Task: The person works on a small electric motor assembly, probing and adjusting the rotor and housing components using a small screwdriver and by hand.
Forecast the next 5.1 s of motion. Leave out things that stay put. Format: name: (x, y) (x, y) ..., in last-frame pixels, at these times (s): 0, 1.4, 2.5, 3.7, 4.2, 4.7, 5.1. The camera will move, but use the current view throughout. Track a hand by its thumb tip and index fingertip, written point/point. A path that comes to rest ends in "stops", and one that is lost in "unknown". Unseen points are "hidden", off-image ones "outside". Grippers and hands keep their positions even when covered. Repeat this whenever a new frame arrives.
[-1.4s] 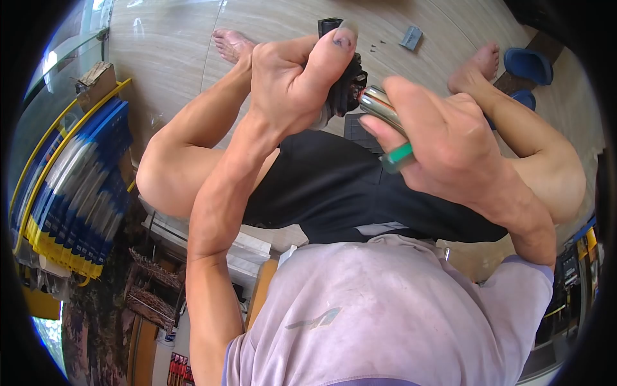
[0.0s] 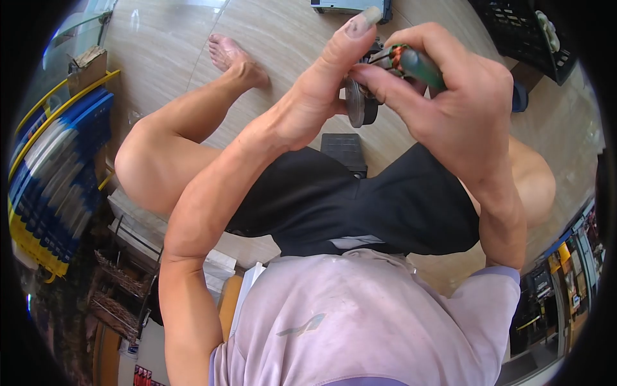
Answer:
small electric motor assembly with exposed rotor: (366, 77) (358, 98) (363, 101) (372, 102) (376, 102) (382, 111) (381, 113)
small green-handled screwdriver: (407, 61) (480, 50) (432, 95) (421, 78) (425, 87) (439, 84) (451, 75)
left hand: (347, 14)/(390, 43) (360, 27)/(399, 73) (357, 38)/(390, 85) (371, 42)/(390, 110) (378, 46)/(389, 104) (382, 50)/(397, 115) (382, 51)/(399, 121)
right hand: (367, 69)/(387, 43) (513, 1)/(445, 14) (491, 174)/(418, 89) (433, 62)/(406, 75) (444, 107)/(411, 82) (430, 73)/(410, 84) (435, 53)/(413, 82)

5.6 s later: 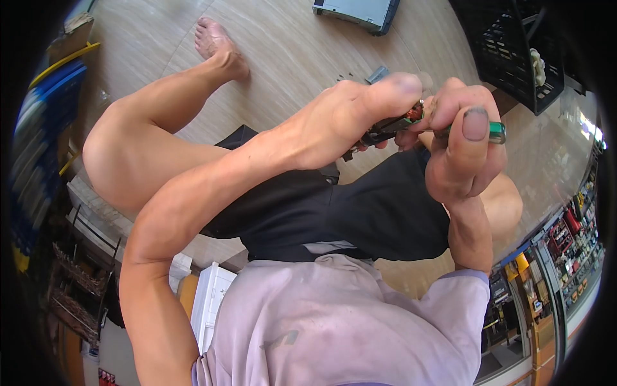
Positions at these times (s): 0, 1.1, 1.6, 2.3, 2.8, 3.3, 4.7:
small electric motor assembly with exposed rotor: (384, 129) (378, 135) (390, 146) (387, 150) (383, 139) (381, 133) (379, 157)
small green-handled screwdriver: (463, 131) (504, 239) (485, 162) (460, 153) (460, 151) (457, 145) (485, 141)
left hand: (407, 81)/(393, 141) (392, 216)/(382, 87) (407, 228)/(399, 94) (400, 217)/(395, 103) (403, 216)/(390, 98) (412, 203)/(386, 98) (400, 104)/(405, 141)
right hand: (475, 116)/(435, 114) (528, 311)/(524, 240) (551, 192)/(492, 146) (502, 181)/(458, 142) (498, 199)/(458, 144) (497, 181)/(453, 144) (561, 157)/(486, 122)

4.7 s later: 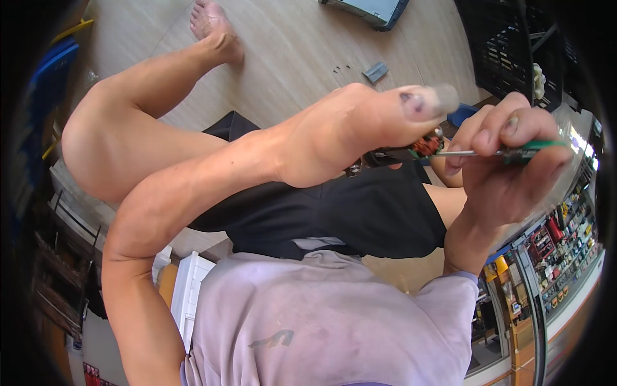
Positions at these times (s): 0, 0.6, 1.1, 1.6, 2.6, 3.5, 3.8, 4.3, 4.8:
small electric motor assembly with exposed rotor: (393, 155) (393, 119) (398, 118) (400, 135) (386, 140) (389, 141) (388, 139) (386, 135) (383, 131)
small green-handled screwdriver: (506, 152) (467, 131) (477, 119) (486, 131) (506, 122) (489, 137) (488, 145) (485, 144) (480, 142)
left hand: (426, 103)/(417, 140) (405, 63)/(398, 112) (403, 164)/(411, 117) (385, 163)/(407, 132) (390, 165)/(395, 128) (380, 161)/(408, 120) (383, 160)/(412, 117) (388, 153)/(414, 115) (391, 154)/(403, 118)
right hand: (572, 178)/(512, 135) (412, 136)/(427, 63) (420, 119)/(429, 86) (418, 140)/(435, 103) (558, 114)/(508, 104) (511, 164)/(469, 136) (501, 185)/(466, 143) (499, 191)/(462, 140) (489, 177)/(457, 134)

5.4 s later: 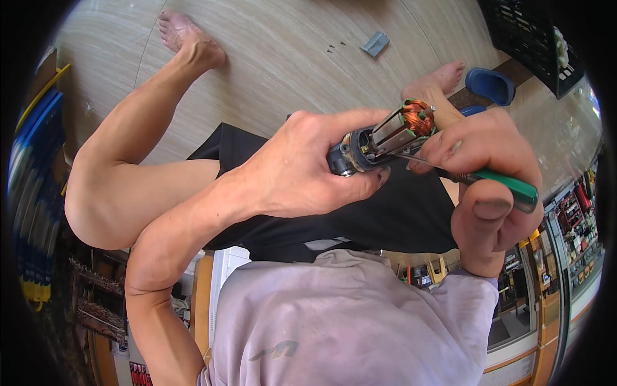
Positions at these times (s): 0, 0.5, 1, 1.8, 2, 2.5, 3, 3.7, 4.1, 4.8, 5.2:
small electric motor assembly with exposed rotor: (369, 145) (368, 143) (369, 144) (368, 143) (367, 146) (367, 147) (367, 147) (370, 149) (373, 156) (382, 155) (393, 157)
small green-handled screwdriver: (477, 177) (478, 174) (485, 165) (509, 145) (505, 142) (495, 175) (469, 193) (477, 196) (480, 186) (489, 182) (510, 211)
left hand: (377, 175)/(395, 125) (376, 174)/(389, 134) (374, 181)/(390, 143) (378, 183)/(403, 134) (377, 181)/(404, 133) (373, 181)/(400, 132) (377, 182)/(399, 129) (374, 181)/(395, 132) (374, 183)/(393, 139) (387, 187)/(405, 136) (401, 192)/(426, 137)
right hand: (474, 250)/(448, 153) (476, 241)/(446, 149) (467, 221)/(447, 147) (559, 153)/(497, 116) (557, 136)/(497, 116) (548, 205)/(479, 143) (433, 264)/(436, 167) (437, 233)/(428, 178) (477, 195)/(437, 161) (524, 203)/(459, 164) (568, 235)/(493, 182)

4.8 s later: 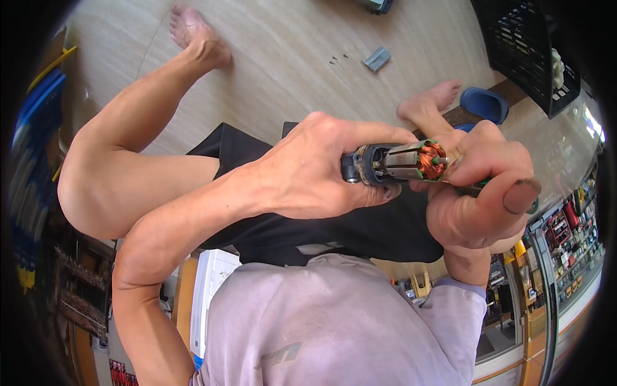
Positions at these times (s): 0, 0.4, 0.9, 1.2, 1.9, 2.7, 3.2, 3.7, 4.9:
small electric motor assembly with exposed rotor: (381, 163) (393, 164) (392, 163) (394, 164) (391, 163) (384, 199) (369, 188) (372, 180) (370, 161)
small green-handled screwdriver: (482, 185) (501, 212) (509, 204) (507, 197) (506, 187) (489, 182) (475, 183) (469, 177) (509, 290)
left hand: (384, 193)/(404, 146) (398, 198)/(424, 148) (395, 198)/(416, 149) (400, 198)/(425, 149) (395, 204)/(423, 148) (434, 160)/(439, 154) (430, 131)/(417, 140) (421, 126)/(410, 133) (403, 139)/(387, 138)
right hand: (514, 201)/(455, 171) (554, 229)/(485, 187) (572, 203)/(489, 181) (571, 185)/(490, 179) (568, 154)/(490, 169) (546, 145)/(467, 160) (536, 143)/(455, 163) (522, 132)/(449, 156) (550, 323)/(517, 254)

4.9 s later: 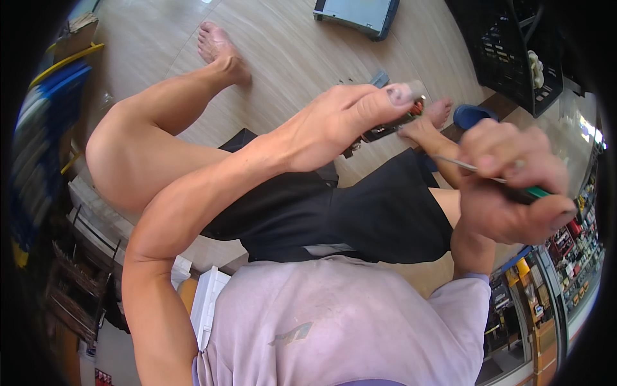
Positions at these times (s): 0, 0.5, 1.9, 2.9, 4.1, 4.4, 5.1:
small electric motor assembly with exposed rotor: (378, 130) (380, 96) (365, 108) (489, 111) (506, 147) (568, 135) (553, 48)
small green-handled screwdriver: (506, 183) (462, 107) (459, 158) (576, 162) (571, 193) (593, 194) hidden
left hand: (399, 99)/(390, 120) (362, 41)/(385, 80) (371, 28)/(362, 103) unknown
right hand: (556, 197)/(499, 153) (390, 119)/(414, 50) (386, 148)/(411, 93) unknown

